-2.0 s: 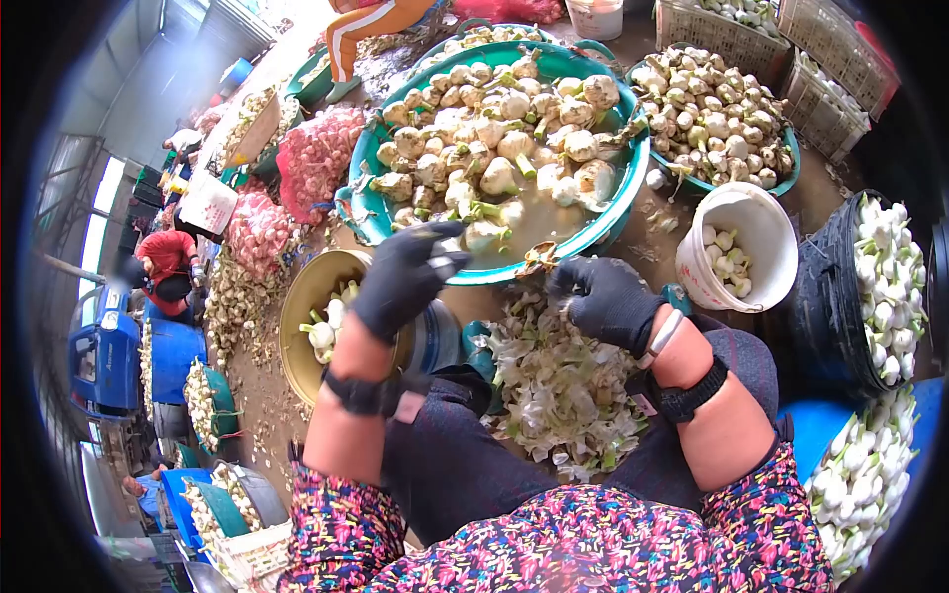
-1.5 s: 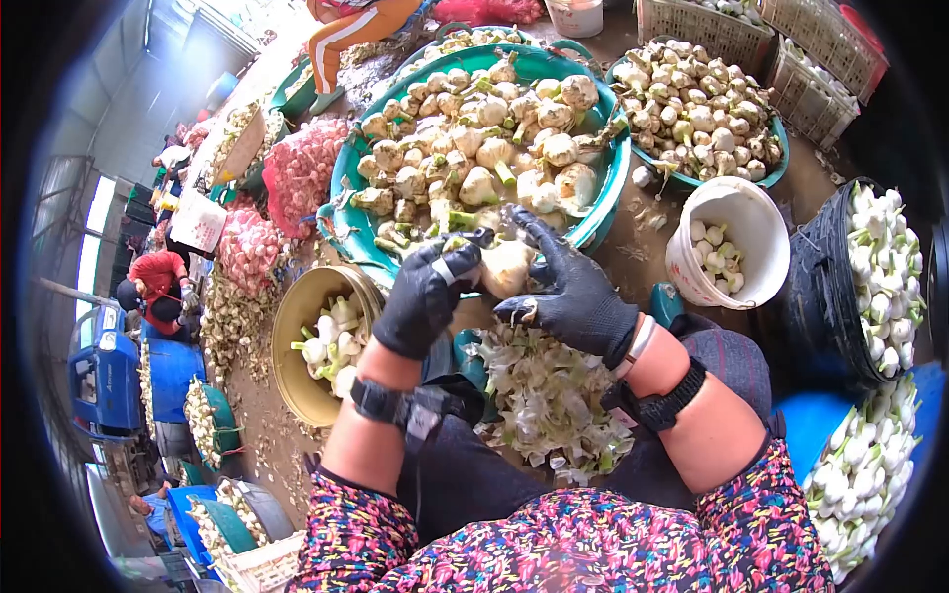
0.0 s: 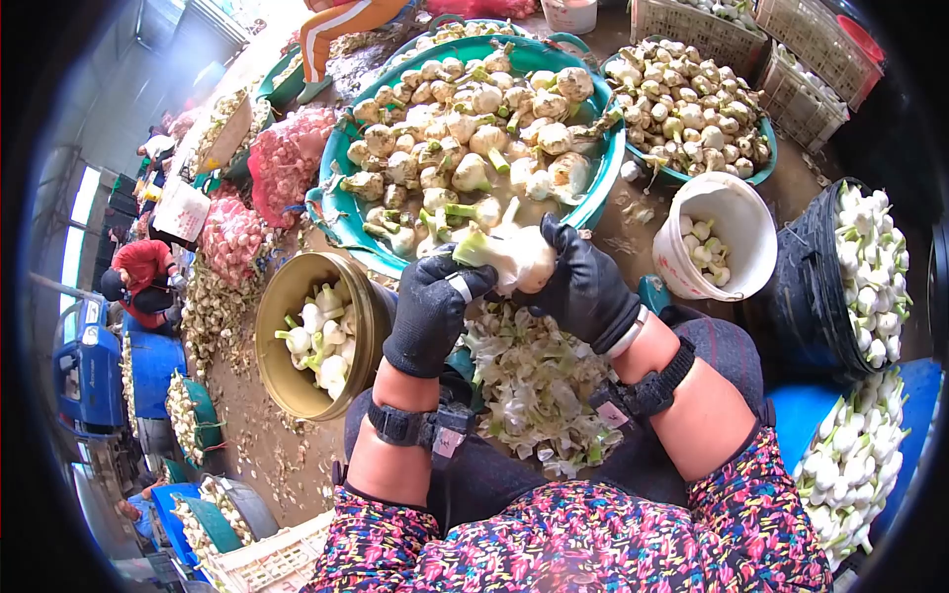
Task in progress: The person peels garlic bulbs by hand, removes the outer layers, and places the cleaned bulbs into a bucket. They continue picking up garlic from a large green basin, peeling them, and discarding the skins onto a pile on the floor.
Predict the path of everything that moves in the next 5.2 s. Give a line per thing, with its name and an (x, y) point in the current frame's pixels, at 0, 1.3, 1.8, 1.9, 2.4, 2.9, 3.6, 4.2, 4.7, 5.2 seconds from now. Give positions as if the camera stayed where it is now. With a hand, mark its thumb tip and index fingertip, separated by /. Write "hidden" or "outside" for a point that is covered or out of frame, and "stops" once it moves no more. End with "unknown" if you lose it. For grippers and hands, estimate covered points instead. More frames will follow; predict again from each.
large garlic bulb with green stem: (519, 258) (522, 268) (542, 251) (534, 254) (511, 325) (515, 293) (518, 252) (506, 247) (500, 249) (489, 253)
left hand: (488, 280)/(496, 270) (484, 288)/(494, 266) (474, 275)/(478, 229) (509, 278)/(502, 230) (483, 274)/(491, 257) (484, 294)/(493, 273) (520, 287)/(516, 266) (465, 258)/(474, 234) (465, 254)/(480, 238) (458, 253)/(467, 233)
right hand: (536, 234)/(509, 234) (522, 283)/(522, 246) (544, 270)/(538, 228) (535, 268)/(531, 227) (524, 335)/(495, 309) (536, 248)/(524, 251) (534, 257)/(544, 256) (561, 235)/(547, 233) (575, 235)/(560, 211) (562, 245)/(552, 231)

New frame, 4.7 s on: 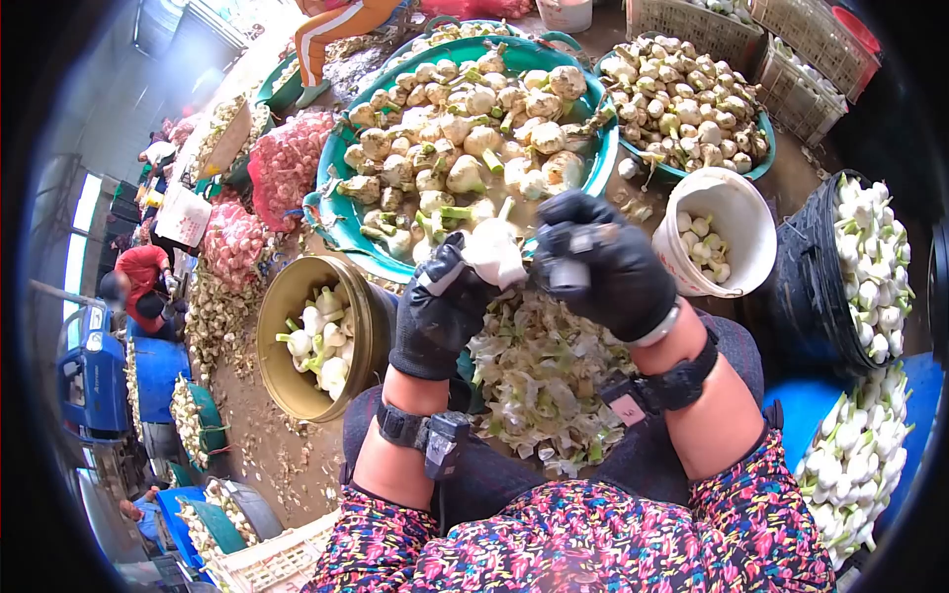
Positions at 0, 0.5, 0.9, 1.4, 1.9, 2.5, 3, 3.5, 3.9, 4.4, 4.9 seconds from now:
small garlic bulb with green stem: hidden hidden hidden hidden (493, 269) (515, 255) (505, 268) (491, 292) (518, 246) (488, 257) (509, 248)
left hand: (456, 255)/(472, 239) (448, 255)/(458, 234) (321, 277)/(328, 271) (513, 210)/(498, 210) (466, 260)/(478, 254) (481, 277)/(490, 254) (467, 288)/(480, 274) (457, 280)/(474, 253) (499, 314)/(508, 287) (492, 283)/(494, 239) (486, 281)/(491, 249)
right hand: (560, 234)/(545, 210) (548, 244)/(538, 230) (551, 356)/(539, 351) (546, 286)/(542, 280) (487, 295)/(480, 240) (513, 267)/(504, 226) (517, 241)/(488, 250) (499, 312)/(481, 281) (553, 259)/(523, 207) (519, 271)/(514, 242) (544, 246)/(536, 245)

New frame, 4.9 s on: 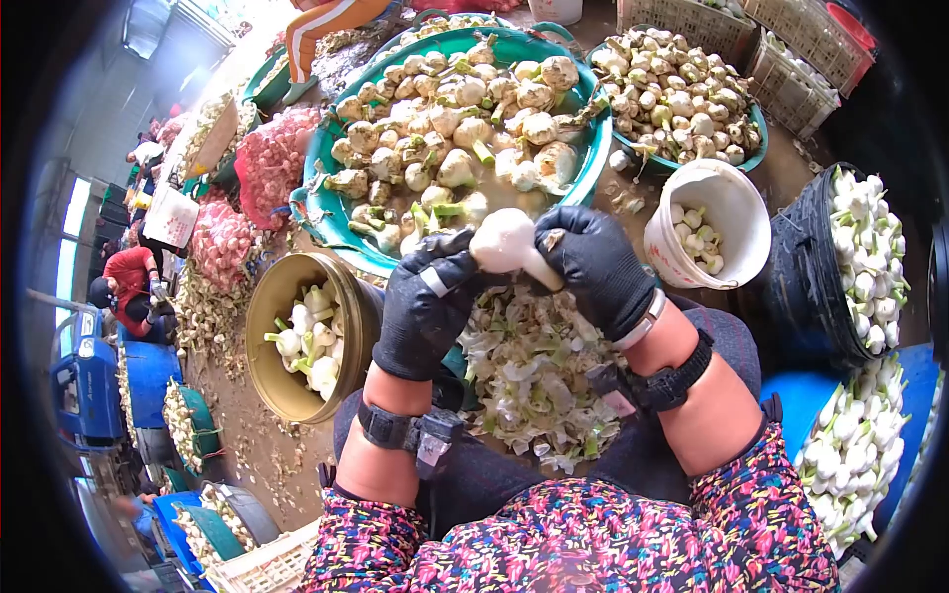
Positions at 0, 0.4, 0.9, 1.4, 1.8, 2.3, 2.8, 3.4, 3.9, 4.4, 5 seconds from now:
small garlic bulb with green stem: (503, 240) (493, 268) (439, 245) (398, 229) hidden hidden hidden hidden hidden hidden hidden
round garlic bulb with green stem: hidden hidden hidden hidden hidden hidden (502, 263) (499, 249) (506, 249) (510, 276) (468, 242)
left hand: (480, 275)/(484, 241) (496, 276)/(496, 236) (442, 261)/(440, 228) (398, 263)/(390, 235) (337, 270)/(338, 246) (455, 223)/(445, 211) (458, 270)/(471, 253) (473, 262)/(478, 246) (476, 269)/(485, 245) (453, 276)/(464, 250) (434, 252)/(445, 238)
right hand: (540, 237)/(531, 236) (526, 250)/(525, 246) (532, 282)/(527, 283) (528, 255)/(524, 246) (507, 272)/(497, 257) (540, 318)/(536, 311) (493, 299)/(490, 233) (494, 268)/(491, 207) (517, 229)/(495, 222) (524, 232)/(485, 252) (520, 378)/(502, 352)

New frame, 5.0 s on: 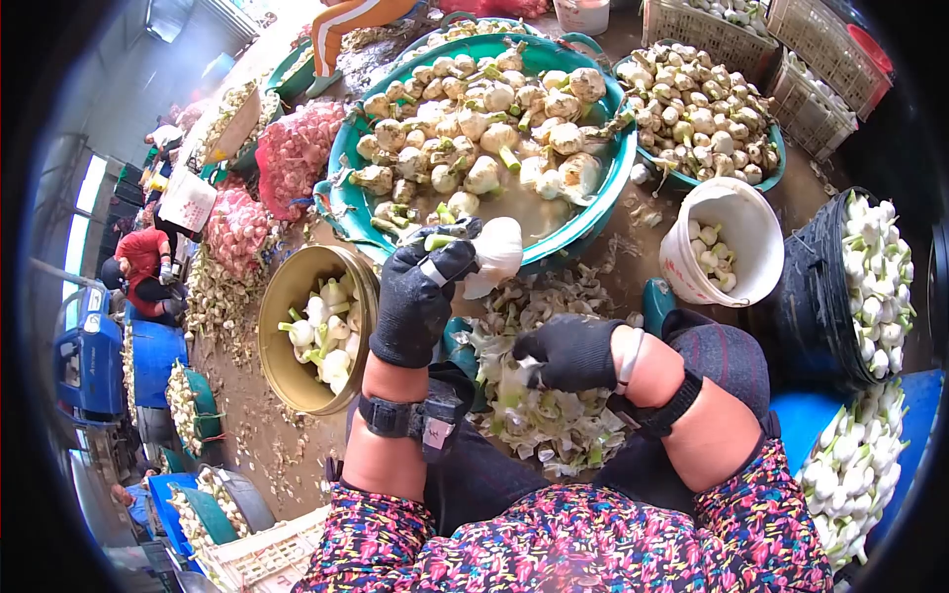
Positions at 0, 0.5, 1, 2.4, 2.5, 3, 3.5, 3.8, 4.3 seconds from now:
round garlic bulb with green stem: (497, 246) (501, 244) (307, 300) hidden hidden hidden hidden hidden hidden
small garlic bulb with long stem: hidden hidden hidden (524, 246) (523, 249) (526, 253) (525, 317) (529, 284) (495, 256)
left hand: (463, 253)/(474, 240) (483, 243)/(487, 226) (298, 262)/(302, 266) (490, 264)/(495, 262) (492, 261)/(498, 256) (501, 278)/(511, 264) (504, 281)/(510, 262) (502, 295)/(515, 284) (465, 268)/(474, 248)
right hand: (536, 382)/(519, 356) (539, 282)/(526, 257) (541, 382)/(551, 362) (524, 275)/(523, 219) (523, 274)/(523, 221) (528, 270)/(527, 224) (528, 273)/(507, 306) (536, 244)/(504, 262) (539, 303)/(533, 289)

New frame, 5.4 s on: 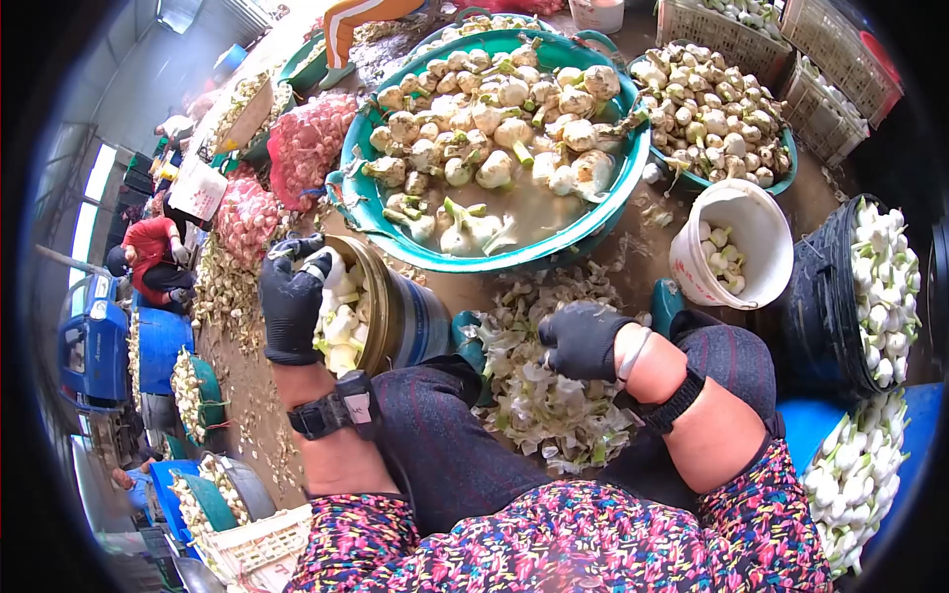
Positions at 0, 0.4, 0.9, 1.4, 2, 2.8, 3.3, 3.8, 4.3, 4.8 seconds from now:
tan garlic bulb with green stem: hidden hidden (505, 211) (536, 251) (535, 247) (542, 251) (542, 254) (512, 332) (517, 248) (472, 233)
left hand: (322, 256)/(320, 243) (467, 219)/(457, 188) (471, 221)/(479, 210) (510, 255)/(517, 247) (494, 265)/(508, 245) (513, 267)/(525, 255) (507, 277)/(517, 266) (509, 256)/(507, 249) (491, 253)/(497, 228) (458, 257)/(458, 249)
right hand: (550, 359)/(553, 346) (543, 318)/(544, 301) (522, 275)/(526, 219) (544, 246)/(532, 225) (551, 237)/(533, 219) (568, 219)/(521, 235) (537, 264)/(533, 244) (526, 326)/(500, 318) (559, 232)/(555, 232) (606, 250)/(579, 221)

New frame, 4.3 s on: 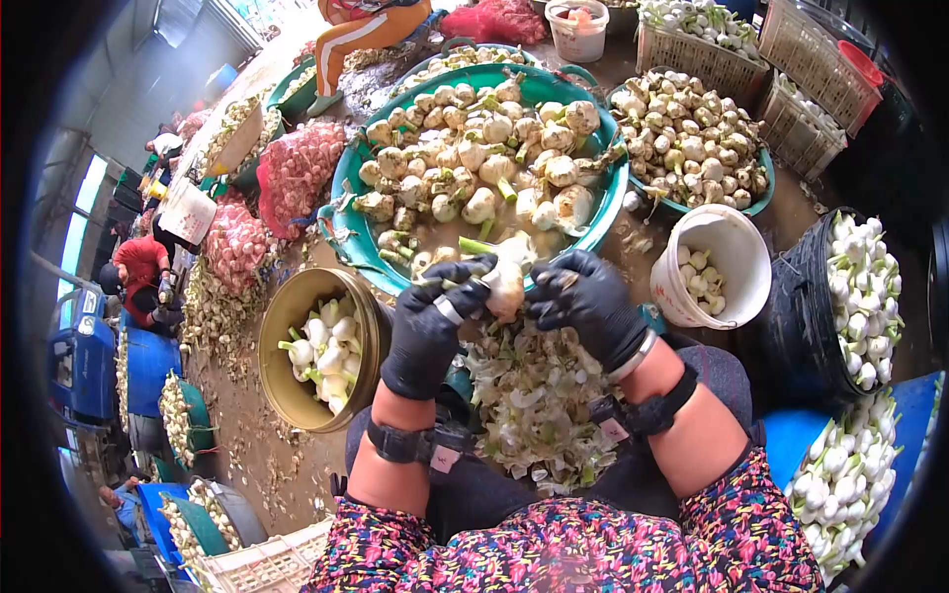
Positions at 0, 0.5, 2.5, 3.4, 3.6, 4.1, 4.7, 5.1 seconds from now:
tan garlic bulb with green stem: (503, 288) (460, 271) (557, 300) hidden hidden hidden hidden hidden
garlic bulb with long green stalk: (516, 251) (516, 251) (516, 251) (509, 237) (524, 288) (521, 278) (529, 276) (521, 280)
left hand: (479, 292)/(484, 269) (447, 293)/(448, 287) (513, 297)/(535, 287) (470, 266)/(474, 268) (453, 275)/(475, 263) (480, 281)/(488, 275) (485, 295)/(499, 282) (489, 296)/(496, 283)
right hand: (541, 270)/(538, 269) (584, 290)/(560, 264) (548, 316)/(538, 282) (538, 286)/(539, 236) (517, 295)/(511, 252) (517, 290)/(517, 254) (526, 282)/(521, 255) (516, 293)/(517, 258)

